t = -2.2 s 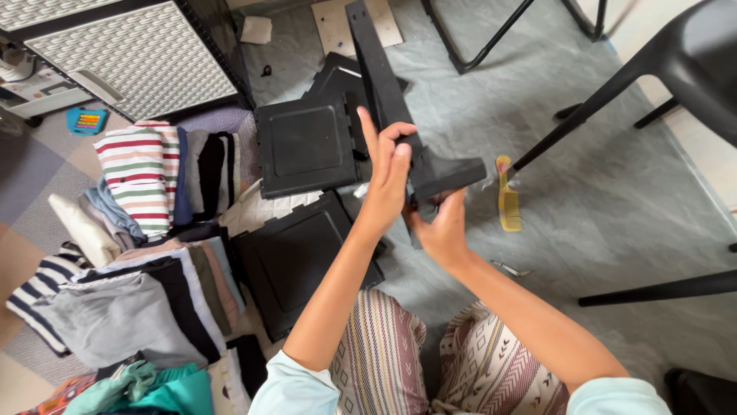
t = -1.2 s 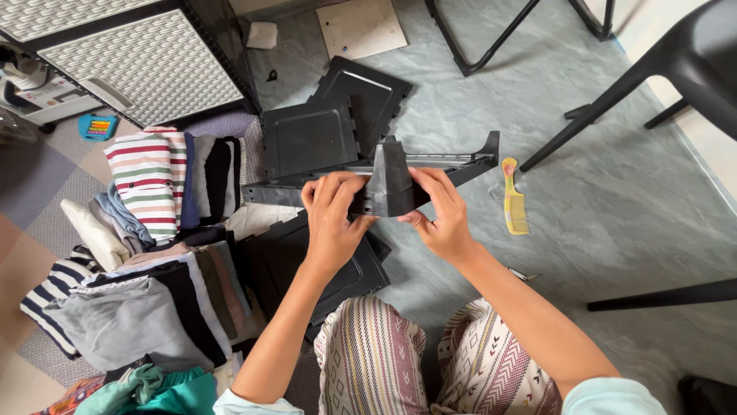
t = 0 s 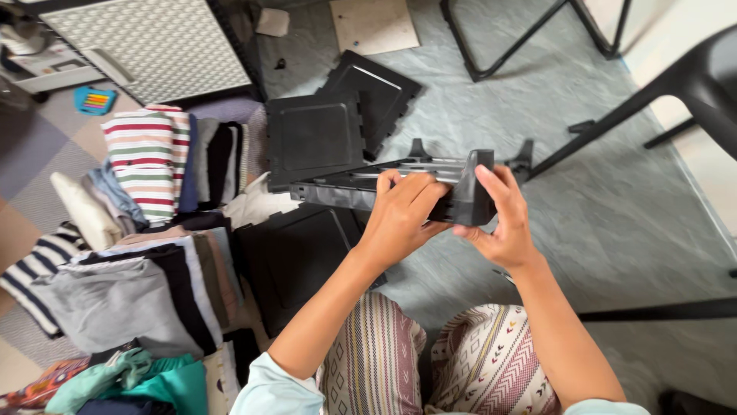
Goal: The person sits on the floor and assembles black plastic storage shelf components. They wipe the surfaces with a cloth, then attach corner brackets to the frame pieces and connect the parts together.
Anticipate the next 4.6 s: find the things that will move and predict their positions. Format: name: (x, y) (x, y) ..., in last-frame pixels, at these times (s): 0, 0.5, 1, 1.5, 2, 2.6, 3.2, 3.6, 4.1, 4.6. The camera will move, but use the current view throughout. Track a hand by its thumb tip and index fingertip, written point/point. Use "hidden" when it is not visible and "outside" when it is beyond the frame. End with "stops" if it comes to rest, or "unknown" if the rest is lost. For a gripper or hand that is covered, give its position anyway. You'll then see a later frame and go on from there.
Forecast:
black ribbed plastic shelf base: (397, 181) (420, 186) (399, 181) (412, 150) (427, 137) (425, 131) (433, 127) stops
black plastic corner foot: (582, 127) (582, 127) (582, 127) (582, 127) (582, 127) (582, 127) (582, 127) (582, 127) (617, 104) (594, 120)
left hand: (450, 225)/(444, 193) (488, 231)/(487, 196) (442, 227)/(439, 187) (401, 217)/(409, 197) (384, 226)/(396, 200) (392, 196)/(404, 185) (495, 146)/(505, 132) (530, 109)/(538, 101) (547, 92)/(559, 83) (538, 91)/(546, 82)
right hand: (453, 233)/(485, 170) (491, 231)/(537, 165) (477, 201)/(478, 186) (448, 188)/(448, 181) (432, 206)/(424, 195) (435, 201)/(436, 189) (536, 147)/(549, 137) (549, 129)/(574, 128) (598, 113)/(631, 102) (581, 128)/(602, 129)

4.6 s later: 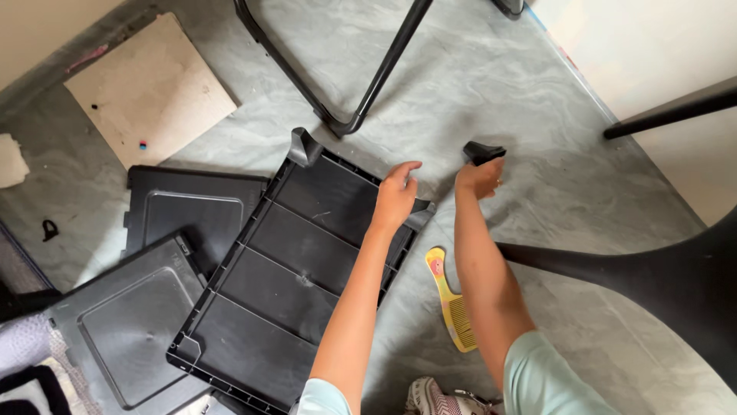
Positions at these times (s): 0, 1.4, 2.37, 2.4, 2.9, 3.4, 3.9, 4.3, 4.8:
black ribbed plastic shelf base: (302, 278) (284, 280) (303, 264) (304, 262) (284, 296) outside outside outside outside
black plastic corner foot: (483, 152) (247, 293) (276, 324) (277, 324) (272, 335) outside outside outside outside
left hand: (413, 180)/(418, 164) (212, 311)/(198, 302) (245, 336)/(219, 342) (248, 336)/(220, 342) (220, 359)/(209, 345) outside/(243, 406) outside outside outside
right hand: (473, 165)/(494, 160) (250, 316)/(245, 264) (275, 344)/(274, 302) (277, 345)/(275, 302) (272, 359)/(270, 315) outside/(304, 399) outside outside outside

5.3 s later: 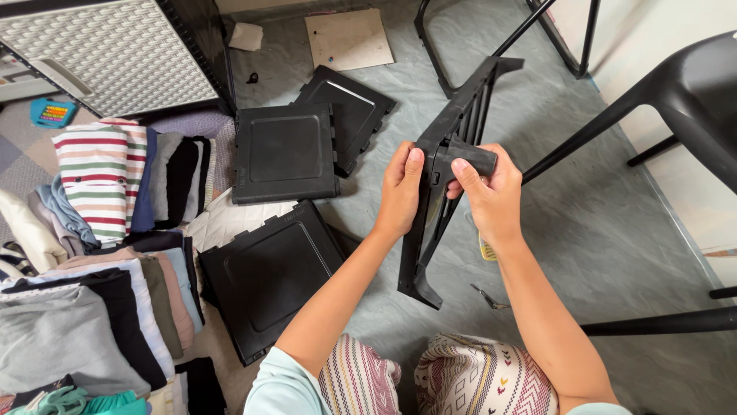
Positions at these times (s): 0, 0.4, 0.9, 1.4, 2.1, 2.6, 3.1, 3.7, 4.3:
black ribbed plastic shelf base: (447, 173) (445, 173) (445, 172) (448, 170) (463, 156) (458, 152) (442, 163) (466, 158) (483, 148)
black plastic corner foot: (465, 159) (462, 158) (458, 161) (467, 157) (459, 177) (445, 167) (434, 162) (405, 192) (390, 195)
left hand: (418, 149)/(426, 164) (416, 151)/(428, 161) (425, 159)/(424, 162) (461, 198)/(426, 156) (435, 191)/(432, 136) (431, 181)/(419, 136) (416, 177)/(399, 136) (416, 230)/(394, 157) (403, 218)/(384, 170)
right hand: (458, 160)/(463, 161) (455, 159)/(461, 159) (449, 163)/(456, 162) (460, 155)/(459, 158) (459, 207)/(441, 141) (436, 170)/(431, 122) (440, 168)/(420, 121) (415, 186)/(408, 155) (398, 191)/(398, 169)

